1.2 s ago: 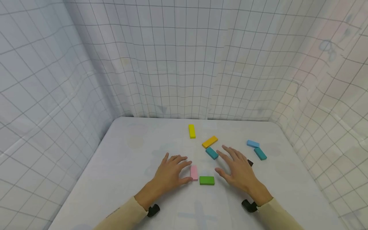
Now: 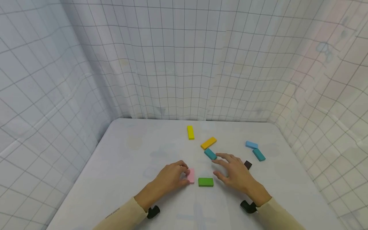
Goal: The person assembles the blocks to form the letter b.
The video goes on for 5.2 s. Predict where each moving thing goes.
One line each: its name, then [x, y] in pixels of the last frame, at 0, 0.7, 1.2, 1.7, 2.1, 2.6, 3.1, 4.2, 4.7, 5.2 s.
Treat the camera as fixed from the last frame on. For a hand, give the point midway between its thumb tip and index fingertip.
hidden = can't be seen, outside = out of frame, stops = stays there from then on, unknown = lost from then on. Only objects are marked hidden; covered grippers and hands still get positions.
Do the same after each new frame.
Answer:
green block: [206, 182] [206, 182] [205, 182] [206, 182] [206, 181] [206, 180] [206, 182] [203, 171] [197, 164] [192, 163]
right hand: [207, 167] [202, 176] [199, 182] [199, 184] [199, 183] [199, 182] [200, 184] [198, 173] [192, 168] [187, 166]

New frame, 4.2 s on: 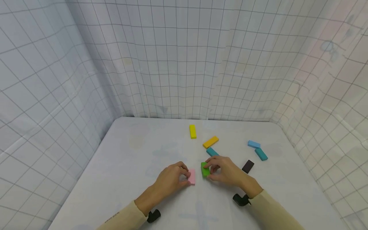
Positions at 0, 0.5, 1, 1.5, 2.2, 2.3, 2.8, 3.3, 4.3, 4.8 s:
green block: [205, 170] [199, 163] [195, 162] [192, 163] stops
right hand: [200, 172] [194, 167] [189, 165] [187, 165] [187, 166] [187, 166] [187, 166] [187, 166] [187, 165] [191, 154]

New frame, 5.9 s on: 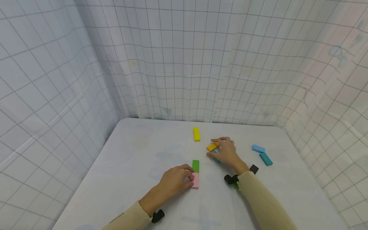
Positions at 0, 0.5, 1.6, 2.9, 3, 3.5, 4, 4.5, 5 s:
orange block: [213, 146] [214, 146] [214, 147] [210, 147] [210, 147] [207, 148] [204, 149] [200, 151] [199, 152]
right hand: [204, 146] [204, 147] [204, 148] [201, 148] [200, 148] [198, 149] [195, 150] [191, 153] [190, 154]

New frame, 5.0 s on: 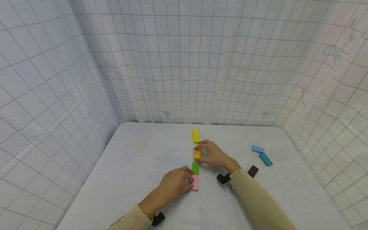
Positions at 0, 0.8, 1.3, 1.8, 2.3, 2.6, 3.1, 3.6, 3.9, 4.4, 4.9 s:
right hand: [189, 156] [188, 155] [188, 156] [188, 156] [188, 156] [188, 157] [188, 155] [189, 147] [190, 143] stops

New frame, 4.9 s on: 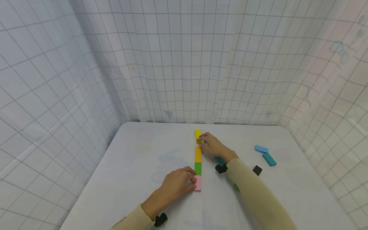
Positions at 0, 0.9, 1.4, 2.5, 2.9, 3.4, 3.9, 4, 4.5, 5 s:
right hand: [192, 143] [190, 145] [191, 147] [191, 150] [191, 150] [191, 151] [192, 153] [193, 154] [197, 154] [204, 153]

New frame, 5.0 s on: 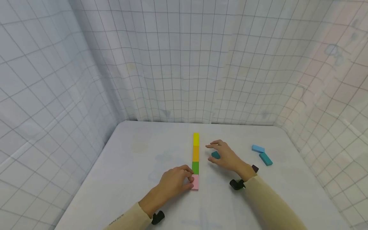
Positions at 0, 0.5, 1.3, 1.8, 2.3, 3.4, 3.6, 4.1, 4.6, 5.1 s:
teal block: [216, 155] [216, 155] [217, 156] [217, 156] [217, 156] [213, 153] [212, 154] [209, 154] [206, 154] [206, 154]
right hand: [201, 153] [205, 154] [208, 156] [208, 157] [208, 156] [205, 153] [204, 153] [201, 153] [199, 154] [198, 154]

